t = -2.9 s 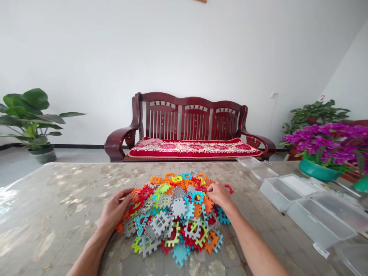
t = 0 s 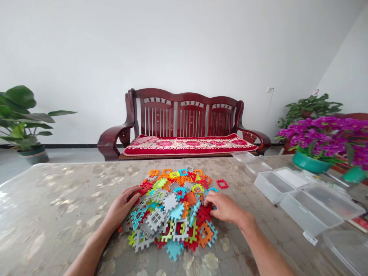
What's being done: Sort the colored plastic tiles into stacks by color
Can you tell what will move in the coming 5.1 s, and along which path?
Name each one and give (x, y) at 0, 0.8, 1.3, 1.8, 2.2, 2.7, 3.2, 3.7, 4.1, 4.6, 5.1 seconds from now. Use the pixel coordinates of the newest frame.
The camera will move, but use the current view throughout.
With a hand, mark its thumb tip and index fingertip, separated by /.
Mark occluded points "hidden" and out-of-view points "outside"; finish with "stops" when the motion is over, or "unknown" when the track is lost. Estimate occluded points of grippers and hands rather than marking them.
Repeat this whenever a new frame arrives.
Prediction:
red cutout tile: (206, 209) (232, 186) (233, 188) (227, 180) (221, 181) (226, 182) stops
red window tile: hidden (229, 220) (229, 220) (229, 220) (229, 220) (229, 220) (229, 220) (229, 220) (232, 224) (231, 198) (230, 197)
right hand: (214, 212)/(206, 210) (238, 187)/(235, 185) (231, 192)/(230, 181) (224, 182)/(228, 171) (219, 185)/(220, 172) (227, 186)/(226, 178) (228, 184)/(230, 176) (228, 212)/(225, 199) (231, 218)/(227, 209) (243, 201)/(239, 198) (230, 200)/(231, 189)

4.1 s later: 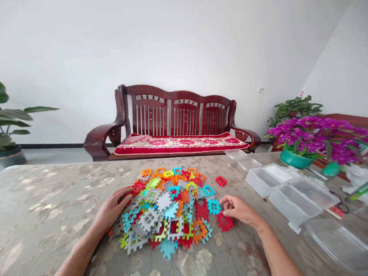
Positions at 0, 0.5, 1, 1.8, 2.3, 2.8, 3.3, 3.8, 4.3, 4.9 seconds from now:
red window tile: (225, 220) (224, 194) (223, 194) (228, 188) (221, 180) stops
solid red tile: (202, 211) (202, 211) (202, 211) (202, 211) (202, 211) (202, 211) (202, 211) (202, 212) (202, 207) (225, 194)
right hand: (224, 214)/(220, 206) (235, 198)/(231, 194) (223, 197)/(224, 187) (227, 191)/(229, 178) (221, 184)/(224, 170) (218, 182)/(223, 172) (210, 208)/(200, 202) (209, 217)/(198, 208) (209, 203)/(208, 201) (229, 196)/(227, 189)

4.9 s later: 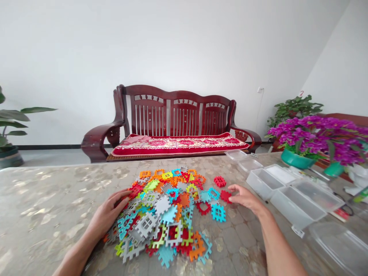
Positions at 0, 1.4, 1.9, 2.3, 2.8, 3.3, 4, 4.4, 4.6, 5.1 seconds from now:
solid red tile: (226, 196) (220, 180) (218, 179) (218, 179) (218, 179) (218, 179) (211, 172) stops
blue open-frame tile: (213, 194) (213, 194) (213, 194) (213, 194) (217, 189) (224, 194) (224, 194) (224, 194) (227, 192) (223, 177)
left hand: (130, 198)/(132, 193) (130, 198)/(132, 194) (130, 198)/(132, 193) (130, 198)/(132, 193) (129, 198)/(132, 193) (119, 189)/(124, 182) (133, 181)/(137, 176) (132, 182)/(138, 177) (132, 183)/(139, 178) (129, 185)/(137, 180)
right hand: (230, 199)/(227, 191) (219, 180)/(224, 172) (216, 181)/(222, 174) (215, 190)/(215, 185) (218, 187)/(216, 190) (221, 181)/(228, 172) (211, 175)/(214, 171) (223, 188)/(225, 178) (226, 194)/(225, 186) (223, 179)/(223, 175)

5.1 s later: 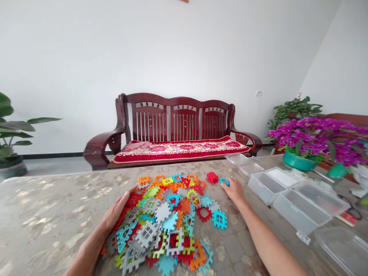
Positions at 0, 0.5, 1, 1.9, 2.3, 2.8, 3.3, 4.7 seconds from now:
blue window tile: (219, 219) (219, 219) (217, 211) (228, 195) (228, 193) (231, 179) (225, 179) (227, 180)
right hand: (223, 183)/(224, 179) (221, 213)/(218, 198) (226, 218)/(216, 205) (228, 200)/(227, 189) (229, 195)/(230, 187) (230, 180)/(235, 175) (225, 183)/(228, 176) (227, 182)/(228, 176)

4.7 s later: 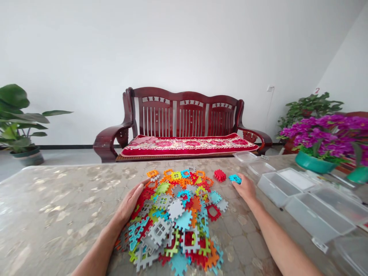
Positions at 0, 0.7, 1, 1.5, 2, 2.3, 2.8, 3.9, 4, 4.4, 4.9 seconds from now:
solid light blue tile: (214, 197) (214, 195) (220, 189) (229, 189) (236, 178) (239, 176) (245, 188) stops
gray cutout tile: hidden hidden hidden hidden hidden hidden hidden (210, 194) (212, 194) (215, 196) (232, 189)
right hand: (235, 181)/(237, 175) (218, 198)/(214, 195) (226, 188)/(223, 189) (229, 193)/(231, 183) (236, 182)/(239, 174) (240, 179)/(243, 171) (246, 190)/(250, 181) (212, 202)/(207, 189) (212, 203)/(208, 186) (214, 199)/(211, 186) (232, 193)/(232, 185)

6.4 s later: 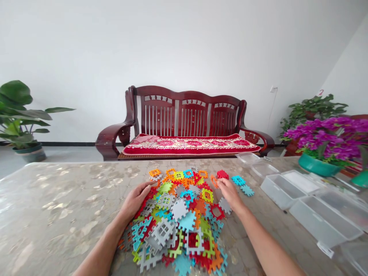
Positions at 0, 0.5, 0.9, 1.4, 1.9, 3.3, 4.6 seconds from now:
right hand: (218, 182)/(214, 184) (215, 192)/(214, 182) (217, 192)/(215, 181) (215, 189)/(212, 182) (202, 189)/(199, 189) (210, 190)/(209, 182) (220, 210)/(214, 204)

